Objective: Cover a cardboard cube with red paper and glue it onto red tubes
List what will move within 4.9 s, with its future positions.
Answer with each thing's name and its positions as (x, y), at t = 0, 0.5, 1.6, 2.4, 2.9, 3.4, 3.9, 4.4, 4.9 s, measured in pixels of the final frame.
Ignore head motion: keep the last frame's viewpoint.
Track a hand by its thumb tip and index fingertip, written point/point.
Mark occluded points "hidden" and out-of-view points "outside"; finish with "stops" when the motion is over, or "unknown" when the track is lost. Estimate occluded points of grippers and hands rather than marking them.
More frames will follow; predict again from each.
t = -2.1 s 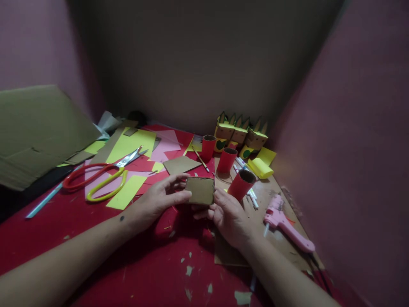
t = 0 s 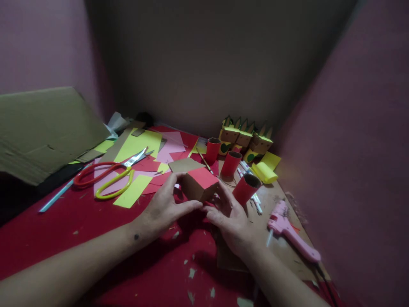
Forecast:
cardboard cube with red top: (199, 186) (209, 198) (195, 180) (202, 182) (277, 169) (271, 172) (272, 172) (273, 161) (205, 177)
left hand: (203, 202)/(193, 180) (203, 204)/(196, 184) (191, 185)/(188, 167) (195, 186)/(189, 169) (254, 175)/(243, 148) (246, 179)/(245, 152) (255, 189)/(240, 148) (251, 176)/(247, 152) (197, 184)/(196, 171)
right hand: (205, 213)/(212, 177) (205, 214)/(204, 189) (196, 223)/(194, 223) (247, 195)/(256, 169) (234, 195)/(236, 185) (233, 194)/(234, 182) (232, 195)/(234, 182) (234, 197)/(235, 183) (254, 204)/(252, 181)

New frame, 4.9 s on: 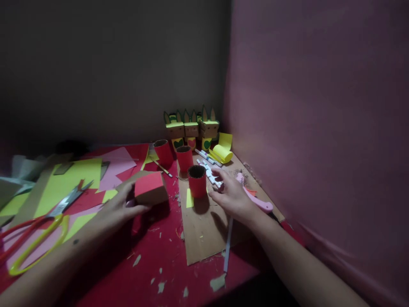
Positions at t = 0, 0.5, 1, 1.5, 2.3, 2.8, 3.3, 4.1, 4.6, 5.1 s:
cardboard cube with red top: (151, 189) (139, 200) (139, 200) (139, 200) (145, 200) (144, 199) (145, 196) (137, 203) stops
red cardboard tube: (197, 182) (197, 182) (197, 180) (200, 180) (201, 183) (201, 183) (205, 184) (204, 190) stops
pink hot glue gun: (252, 195) (252, 195) (237, 194) (234, 196) (214, 235) stops
small yellow paper strip: (190, 199) (190, 199) (190, 199) (190, 199) (190, 199) (190, 199) (190, 199) (185, 215) (137, 221) (74, 229)
left hand: (151, 199)/(149, 184) (188, 195)/(181, 166) (207, 191)/(197, 168) (205, 195)/(200, 173) (156, 210)/(154, 176) (157, 203)/(150, 173) (157, 202)/(151, 174) (177, 221)/(180, 194) unknown
right hand: (212, 191)/(207, 170) (251, 205)/(243, 183) (251, 202)/(244, 182) (252, 200)/(246, 182) (245, 195)/(243, 179) (197, 190)/(208, 165) (200, 191)/(202, 178) (192, 202)/(206, 181) (200, 199)/(202, 177) (229, 198)/(224, 175)

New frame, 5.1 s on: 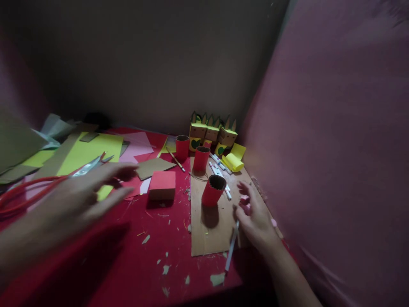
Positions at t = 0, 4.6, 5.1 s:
red cardboard tube: (213, 191) (155, 169) (155, 169)
left hand: (131, 186)/(136, 173) (149, 173)/(156, 154) (150, 172)/(156, 154)

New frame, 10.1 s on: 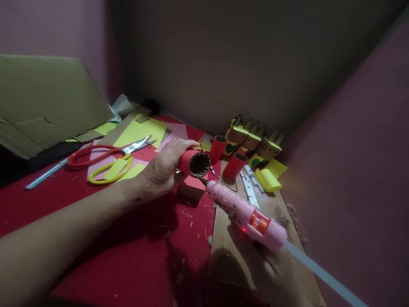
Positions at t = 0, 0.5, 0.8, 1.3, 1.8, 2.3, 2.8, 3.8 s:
right hand: (230, 223)/(220, 188) (221, 217)/(210, 192) (226, 224)/(211, 189) (221, 224)/(210, 189) (227, 222)/(209, 191) (225, 226)/(210, 192) (228, 228)/(212, 193) (230, 233)/(221, 195)

